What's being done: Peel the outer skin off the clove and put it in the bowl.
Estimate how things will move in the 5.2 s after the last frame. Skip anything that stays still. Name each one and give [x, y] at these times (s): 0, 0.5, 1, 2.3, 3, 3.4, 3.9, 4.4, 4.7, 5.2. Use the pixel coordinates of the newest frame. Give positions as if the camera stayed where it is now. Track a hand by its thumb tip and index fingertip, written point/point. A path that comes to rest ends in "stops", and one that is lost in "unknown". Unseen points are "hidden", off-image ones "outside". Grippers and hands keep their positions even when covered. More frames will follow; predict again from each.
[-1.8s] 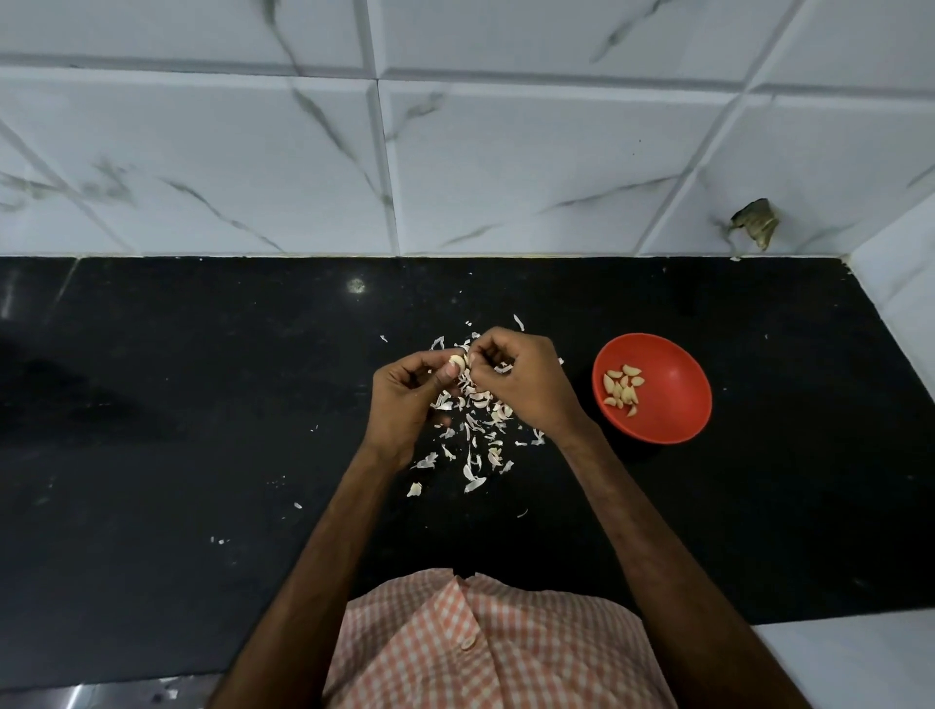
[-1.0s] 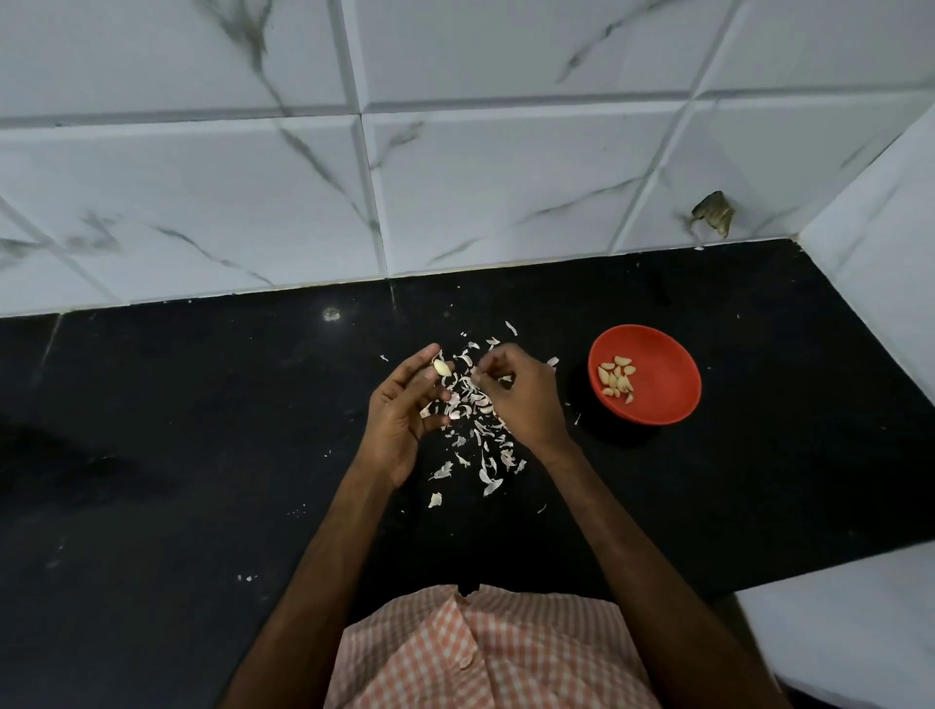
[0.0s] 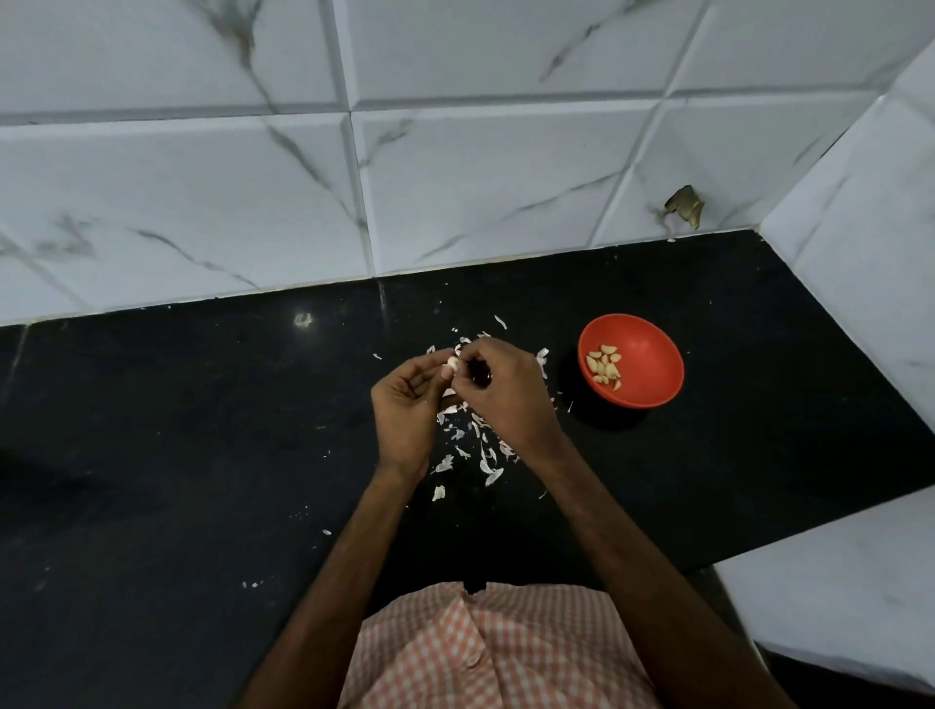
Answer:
garlic clove: [453, 363] [441, 363] [527, 377] [616, 394] stops
left hand: [452, 373]/[451, 356] [439, 373]/[436, 351] [523, 376]/[538, 373] [435, 416]/[443, 412] [449, 385]/[460, 375] [460, 406]/[467, 390] [446, 384]/[445, 382] [424, 392]/[404, 404] [408, 408]/[408, 402] [391, 400]/[389, 406]
right hand: [457, 364]/[464, 364] [492, 388]/[472, 372] [565, 357]/[526, 353] [516, 405]/[508, 396] [487, 432]/[473, 420] [517, 401]/[509, 391] [566, 411]/[560, 400] [510, 407]/[510, 407] [522, 408]/[517, 409] [516, 393]/[508, 411]

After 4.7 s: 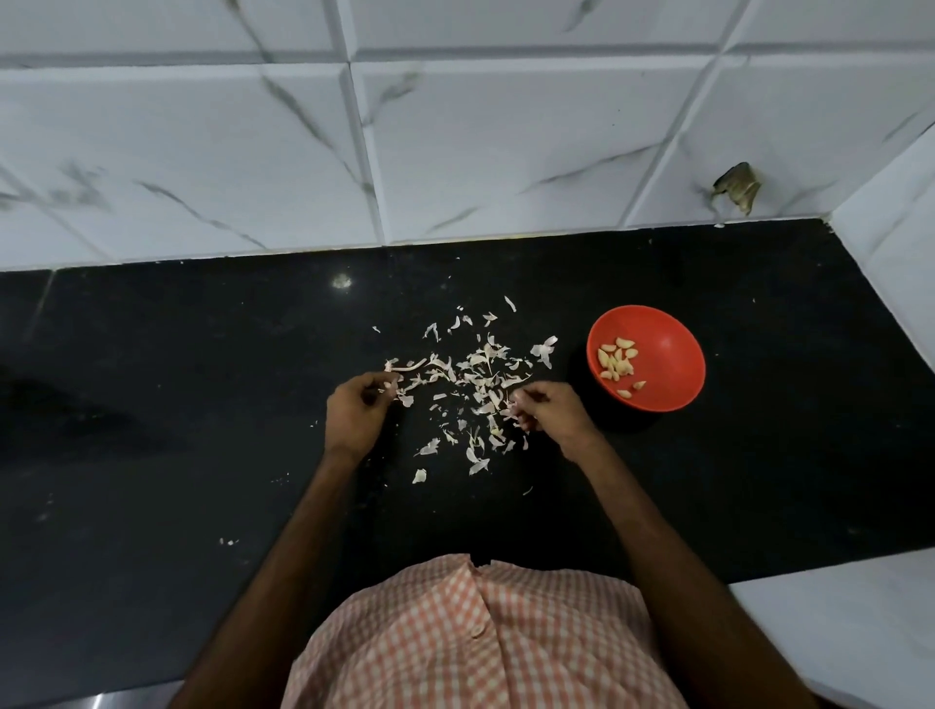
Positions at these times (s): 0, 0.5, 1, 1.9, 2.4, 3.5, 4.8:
small garlic clove: hidden hidden hidden [453, 383] [467, 385] [468, 378] [468, 371]
left hand: [395, 387]/[397, 381] [378, 377]/[375, 384] [428, 387]/[428, 385] [454, 381]/[458, 382] [457, 382]/[465, 408] [460, 381]/[464, 405] [469, 376]/[477, 385]
right hand: [517, 399]/[511, 399] [511, 382]/[500, 401] [527, 364]/[527, 363] [486, 400]/[487, 387] [474, 390]/[471, 390] [475, 380]/[471, 386] [472, 369]/[472, 367]

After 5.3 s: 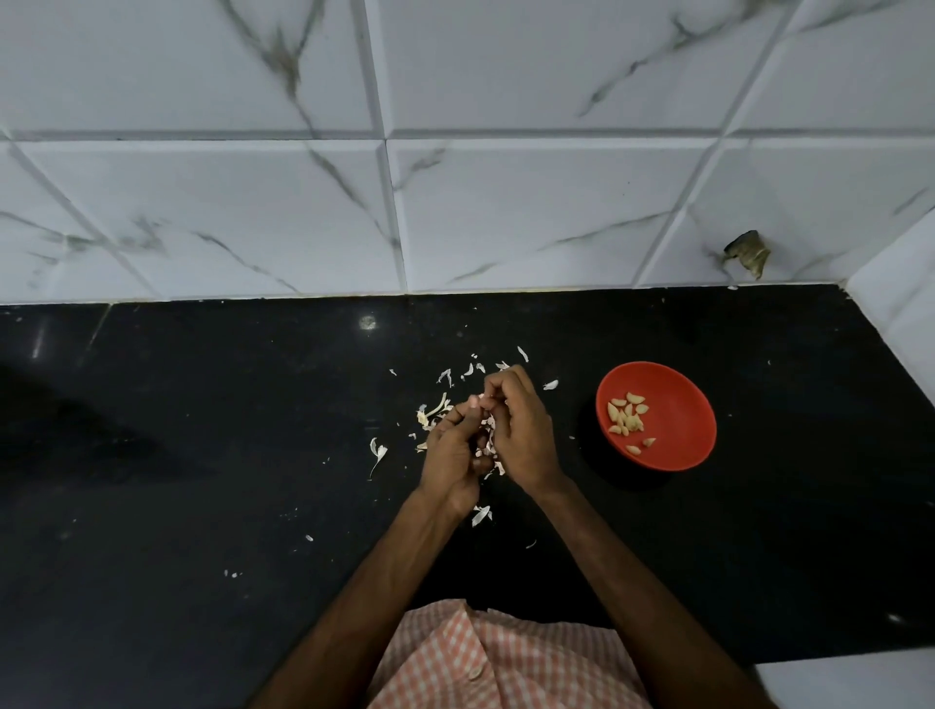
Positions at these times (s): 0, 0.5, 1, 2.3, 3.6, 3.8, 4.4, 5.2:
small garlic clove: [479, 399] [483, 386] [468, 384] [479, 382] [467, 378] stops
left hand: [481, 402]/[495, 404] [483, 390]/[498, 389] [467, 380]/[485, 383] [471, 387]/[475, 376] [457, 383]/[468, 377] [458, 383]/[466, 375] [455, 385]/[464, 378] [460, 385]/[471, 373]
right hand: [490, 396]/[486, 397] [504, 390]/[491, 387] [488, 395]/[493, 392] [482, 384]/[482, 386] [473, 377]/[468, 385] stops

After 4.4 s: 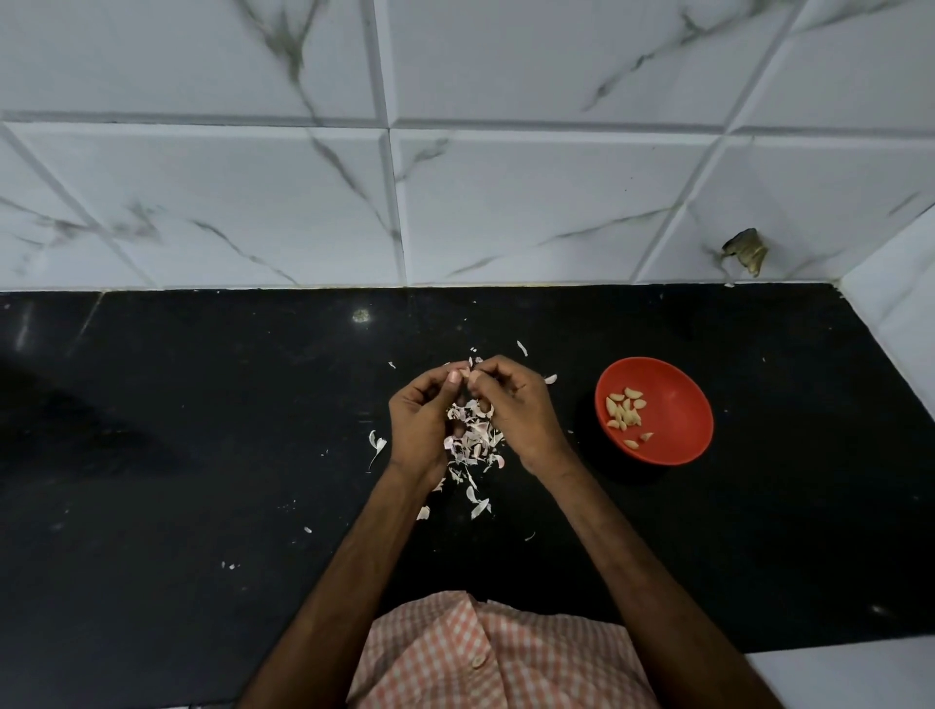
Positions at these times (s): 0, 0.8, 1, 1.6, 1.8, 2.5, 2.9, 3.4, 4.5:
right hand: [472, 378]/[466, 386] [477, 377]/[472, 384] [482, 376]/[475, 382] [478, 375]/[473, 385] [495, 369]/[494, 387] [481, 384]/[476, 381] [483, 391]/[481, 386] [481, 382]/[479, 384] [475, 379]/[478, 380]

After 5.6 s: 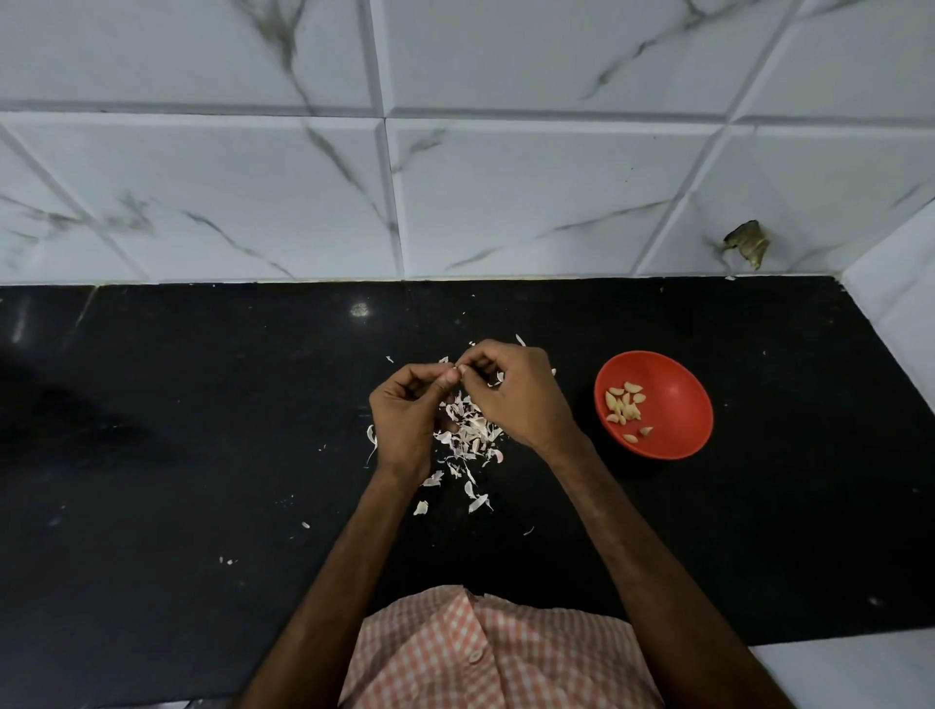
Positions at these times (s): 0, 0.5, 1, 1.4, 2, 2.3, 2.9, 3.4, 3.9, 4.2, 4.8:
left hand: [455, 376]/[452, 374] [452, 375]/[450, 373] [451, 369]/[451, 364] [459, 372]/[459, 364] [452, 372]/[451, 368] [457, 371]/[451, 371] [450, 365]/[449, 371] [456, 368]/[454, 370] [449, 384]/[437, 393] [453, 374]/[457, 356] [453, 365]/[455, 362]
right hand: [463, 368]/[459, 367] [459, 372]/[460, 369] [460, 376]/[458, 367] [468, 373]/[471, 371] [465, 372]/[464, 370] [468, 375]/[463, 372] [470, 373]/[460, 362] [470, 368]/[461, 365] [479, 361]/[465, 368] [482, 361]/[469, 372] [471, 363]/[469, 367]

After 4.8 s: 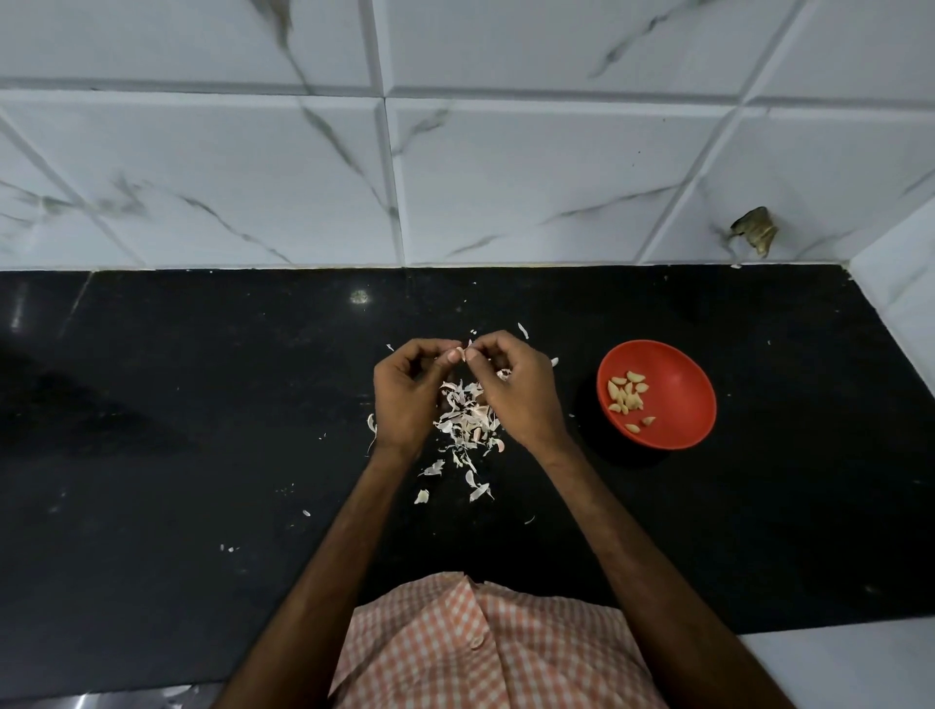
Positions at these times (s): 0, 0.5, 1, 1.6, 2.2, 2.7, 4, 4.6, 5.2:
small garlic clove: [463, 351] [463, 358] [459, 351] [433, 358] [497, 398] hidden hidden hidden hidden
left hand: [455, 354]/[457, 350] [461, 361]/[464, 357] [452, 352]/[459, 342] [426, 363]/[428, 360] [499, 405]/[502, 375] [495, 449]/[505, 434] [473, 376]/[483, 369] [475, 383]/[482, 378] [463, 362]/[476, 351]
right hand: [473, 352]/[471, 356] [468, 362]/[465, 359] [467, 349]/[465, 356] [479, 397]/[482, 397] [523, 372]/[493, 376] [664, 367]/[637, 366] [486, 376]/[481, 378] [482, 381]/[477, 390] [480, 359]/[470, 364]

